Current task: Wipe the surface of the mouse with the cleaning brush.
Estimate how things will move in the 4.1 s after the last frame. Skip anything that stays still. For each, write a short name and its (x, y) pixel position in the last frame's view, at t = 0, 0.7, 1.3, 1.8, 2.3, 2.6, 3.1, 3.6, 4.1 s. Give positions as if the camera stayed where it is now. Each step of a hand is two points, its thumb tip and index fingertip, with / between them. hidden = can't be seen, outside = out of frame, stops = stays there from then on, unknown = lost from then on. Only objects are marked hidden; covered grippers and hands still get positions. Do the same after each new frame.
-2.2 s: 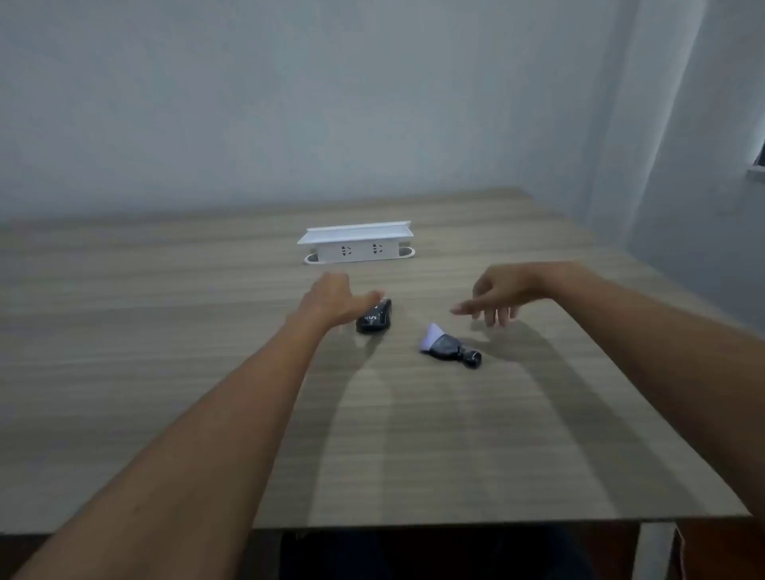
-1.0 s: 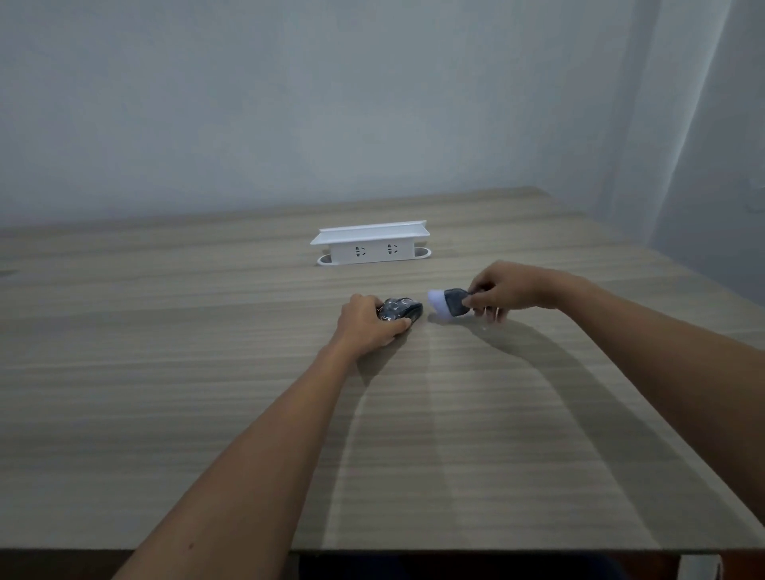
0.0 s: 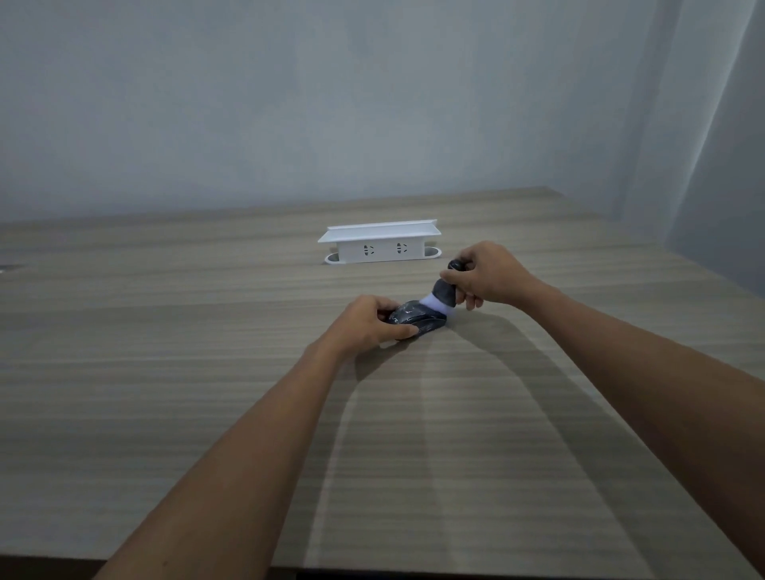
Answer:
black cleaning brush with pale bristles: (446, 289) (430, 284) (423, 283) (423, 284) (430, 287) (451, 294) (444, 294) (430, 295) (441, 298)
right hand: (450, 274)/(458, 288) (438, 271)/(441, 284) (424, 266)/(431, 279) (426, 267)/(432, 279) (437, 272)/(439, 283) (458, 280)/(459, 289) (452, 281)/(454, 291) (442, 281)/(443, 293) (452, 286)/(452, 298)

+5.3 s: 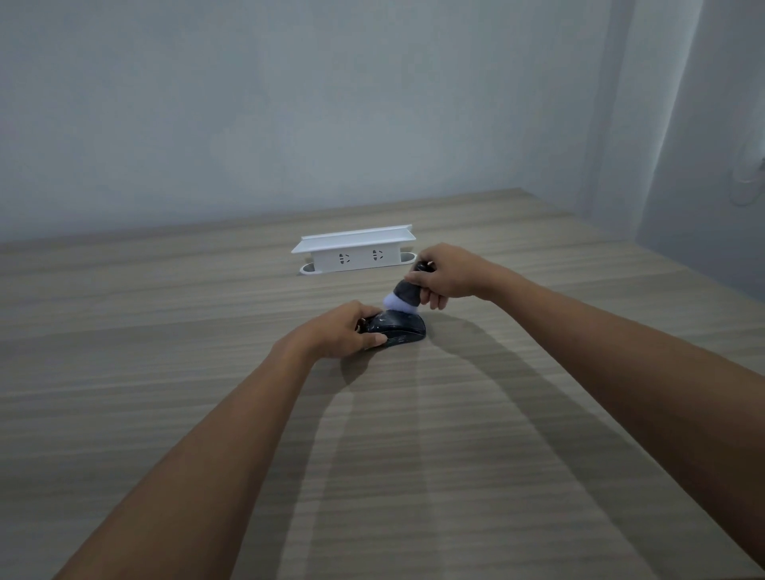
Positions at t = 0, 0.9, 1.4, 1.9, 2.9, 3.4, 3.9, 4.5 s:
black cleaning brush with pale bristles: (409, 289) (412, 298) (416, 302) (428, 300) (433, 311) (419, 316) (414, 323) (426, 310)
left hand: (384, 335)/(391, 326) (387, 335)/(385, 326) (389, 335)/(380, 329) (391, 320)/(382, 331) stops
right hand: (411, 274)/(417, 282) (420, 283)/(424, 298) (423, 288)/(423, 304) (439, 290)/(439, 299) (437, 310)/(437, 323) (429, 318)/(426, 326) (425, 319)/(425, 333) (434, 306)/(433, 315)

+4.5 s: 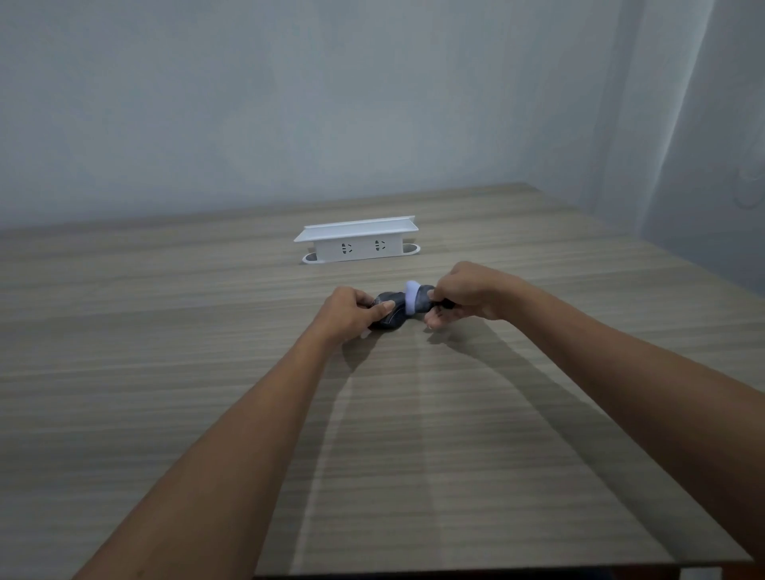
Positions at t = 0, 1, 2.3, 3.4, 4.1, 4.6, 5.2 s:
black computer mouse: (390, 311) (386, 310) (392, 310) (404, 308) (409, 312) (402, 319) (390, 320)
black cleaning brush with pale bristles: (427, 299) (415, 308) (433, 295) (441, 304) (438, 294) (434, 306) (426, 317)
left hand: (392, 303)/(383, 311) (391, 303)/(381, 313) (392, 305)/(384, 313) (391, 315)/(395, 298) (385, 321)/(401, 287) (394, 296)/(377, 319) (396, 314)/(386, 319)
right hand: (435, 296)/(434, 304) (425, 304)/(423, 316) (449, 294)/(443, 309) (452, 293)/(451, 298) (447, 284)/(445, 290) (447, 294)/(447, 308) (430, 307)/(435, 311)

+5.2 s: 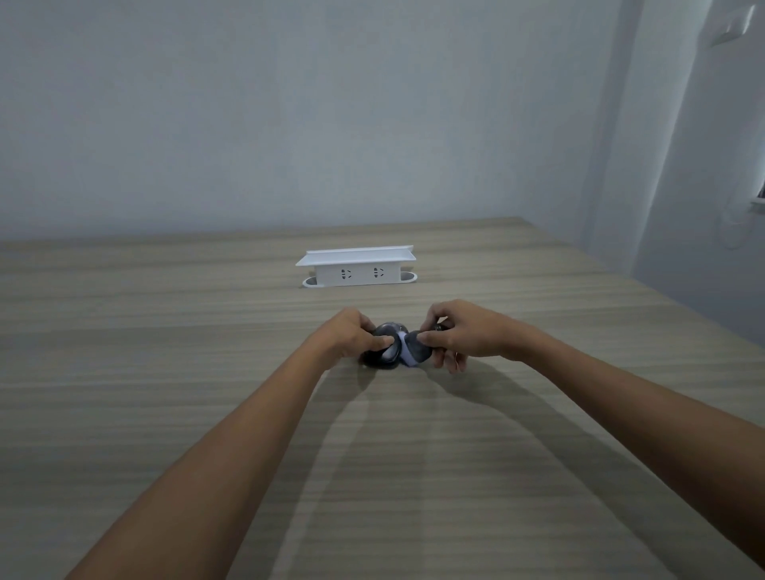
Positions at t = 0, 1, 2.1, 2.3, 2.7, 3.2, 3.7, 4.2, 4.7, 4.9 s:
black cleaning brush with pale bristles: (420, 344) (430, 333) (417, 345) (423, 338) (426, 336) (416, 341) (415, 341) (428, 330) (408, 306) (406, 313)
left hand: (391, 340)/(381, 344) (383, 341)/(384, 336) (385, 341)/(385, 338) (385, 342)/(385, 337) (385, 342)/(385, 337) (383, 341)/(383, 336) (384, 342)/(383, 337) (382, 342)/(382, 335) (402, 357)/(388, 352) (400, 358)/(392, 348)
right hand: (424, 334)/(429, 339) (442, 330)/(444, 334) (429, 339)/(424, 350) (434, 334)/(430, 347) (435, 332)/(432, 345) (427, 331)/(424, 342) (426, 332)/(425, 345) (443, 320)/(439, 334) (413, 293)/(426, 306) (406, 298)/(428, 302)

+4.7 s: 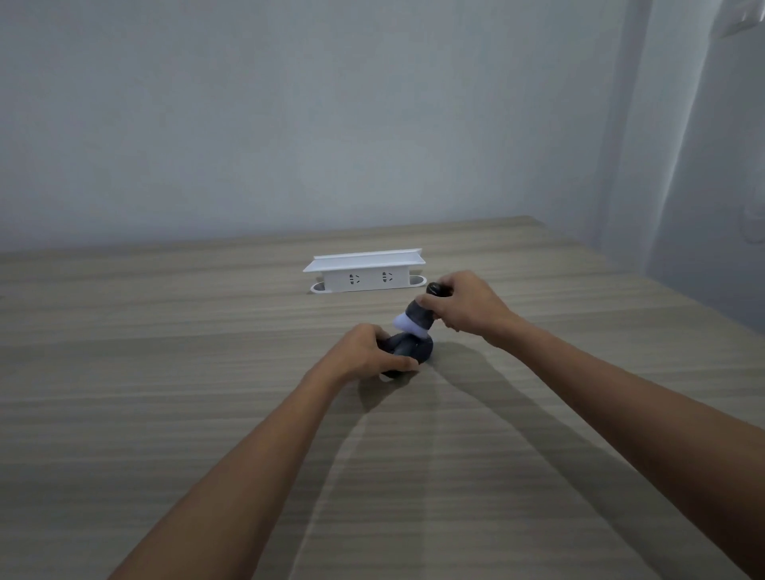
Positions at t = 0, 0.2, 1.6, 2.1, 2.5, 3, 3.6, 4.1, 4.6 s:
black cleaning brush with pale bristles: (420, 313) (418, 320) (428, 320) (435, 323) (433, 327) (427, 327) (417, 331) (413, 330) (440, 332)
right hand: (425, 300)/(438, 313) (417, 305)/(441, 309) (430, 306)/(440, 313) (441, 313)/(447, 326) (440, 318)/(443, 329) (427, 325)/(436, 343) (426, 320)/(429, 330) (419, 315)/(426, 330) (445, 330)/(450, 347)

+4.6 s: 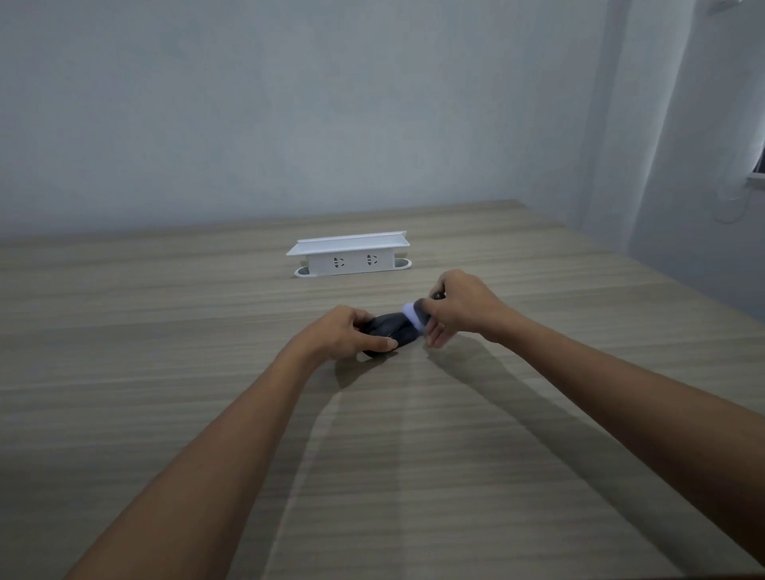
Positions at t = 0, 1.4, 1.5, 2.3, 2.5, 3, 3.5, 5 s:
black cleaning brush with pale bristles: (423, 311) (429, 324) (428, 320) (429, 312) (417, 313) (423, 307) (415, 313) (408, 318)
left hand: (395, 343)/(388, 332) (382, 350)/(378, 331) (382, 352)/(379, 326) (371, 339)/(354, 297) (371, 321)/(354, 329) (381, 324)/(379, 313) (373, 323)/(378, 316) (373, 324)/(376, 318)
right hand: (428, 308)/(433, 326) (439, 311)/(438, 321) (439, 308)/(438, 319) (439, 300)/(436, 309) (427, 303)/(424, 311) (433, 293)/(431, 307) (423, 303)/(417, 311) (411, 309)/(410, 314)

